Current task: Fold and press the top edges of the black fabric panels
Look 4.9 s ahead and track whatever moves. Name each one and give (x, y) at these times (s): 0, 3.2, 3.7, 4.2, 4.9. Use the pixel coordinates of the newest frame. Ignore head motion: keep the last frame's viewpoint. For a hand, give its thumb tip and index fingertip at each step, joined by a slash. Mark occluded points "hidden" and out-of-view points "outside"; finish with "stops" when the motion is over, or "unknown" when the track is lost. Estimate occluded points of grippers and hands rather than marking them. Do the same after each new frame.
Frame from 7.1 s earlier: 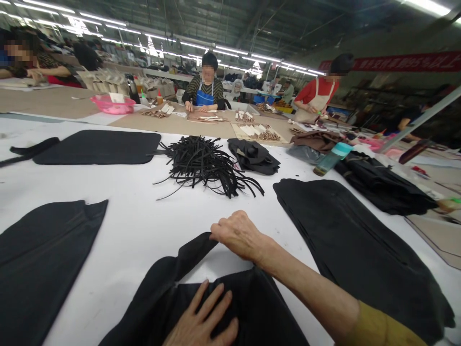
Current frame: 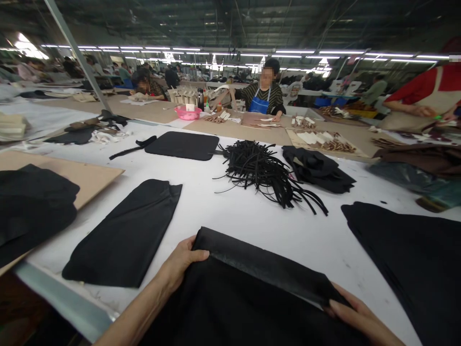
black fabric panel with slit: (241, 303) (257, 309) stops
thin black strip: hidden hidden (270, 221) (276, 229) (268, 234)
thin black strip: hidden hidden (268, 228) (287, 231) (289, 241)
thin black strip: hidden hidden (269, 224) (293, 234) (294, 243)
right hand: (330, 293)/(311, 276) (285, 205)/(284, 211) (274, 258)/(271, 264) (272, 273)/(276, 285) (270, 247)/(273, 259)

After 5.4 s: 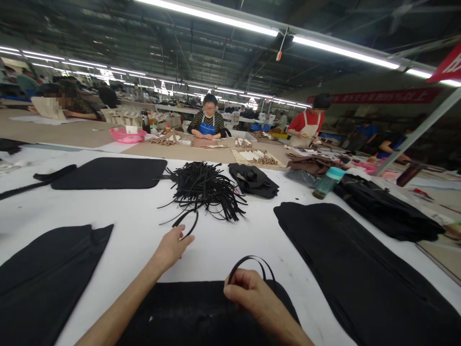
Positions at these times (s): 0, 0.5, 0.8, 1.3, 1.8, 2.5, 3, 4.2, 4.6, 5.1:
thin black strip: (194, 212) (203, 223) stops
thin black strip: (252, 258) (227, 280) (221, 309) outside outside (206, 335) (203, 322) (211, 323) (207, 322) (212, 321)
thin black strip: (259, 259) (232, 276) (187, 294) outside outside hidden hidden hidden outside outside
left hand: (193, 236)/(190, 231) (228, 296)/(228, 297) (205, 293)/(208, 305) outside/(165, 337) outside (147, 341)/outside (144, 332)/(137, 334) (137, 333)/(138, 340) (139, 326)/(136, 334) outside/(199, 334)
right hand: (227, 292)/(227, 298) outside outside outside outside (269, 325)/(273, 339) (267, 314)/(269, 330) (264, 315)/(272, 331) (267, 315)/(275, 322) (242, 329)/(228, 317)

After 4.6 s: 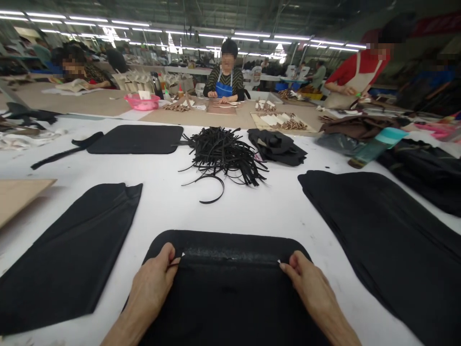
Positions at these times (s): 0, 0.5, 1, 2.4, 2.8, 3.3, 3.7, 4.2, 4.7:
thin black strip: (229, 290) (229, 290) (229, 290) (230, 314) (230, 277) (226, 252) (225, 252) (228, 250) (236, 251)
left hand: (173, 259)/(171, 263) (199, 288)/(223, 272) (211, 292)/(234, 276) (199, 318)/(202, 319) (177, 273)/(178, 280) (175, 245)/(177, 252) (174, 247)/(176, 251) (175, 246)/(176, 251) (178, 249)/(186, 242)
right hand: (285, 266)/(293, 272) (262, 273)/(248, 263) (247, 280)/(232, 263) (260, 294)/(271, 319) (285, 266)/(289, 283) (279, 252)/(283, 264) (279, 252)/(283, 262) (280, 250)/(283, 260) (282, 251)/(284, 259)

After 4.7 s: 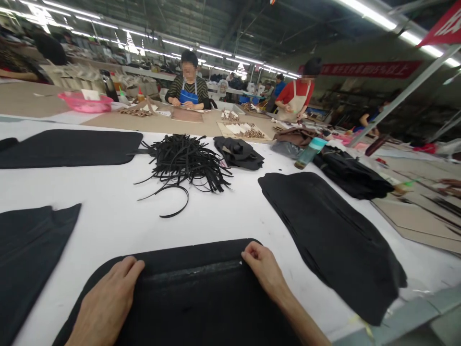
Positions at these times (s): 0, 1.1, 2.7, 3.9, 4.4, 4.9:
black fabric panel with slit: (191, 300) (191, 300) (191, 300) (191, 300) (191, 300) (189, 324)
thin black strip: (193, 265) (195, 265) hidden hidden outside outside
left hand: (128, 279)/(141, 268) (128, 301)/(168, 267) unknown

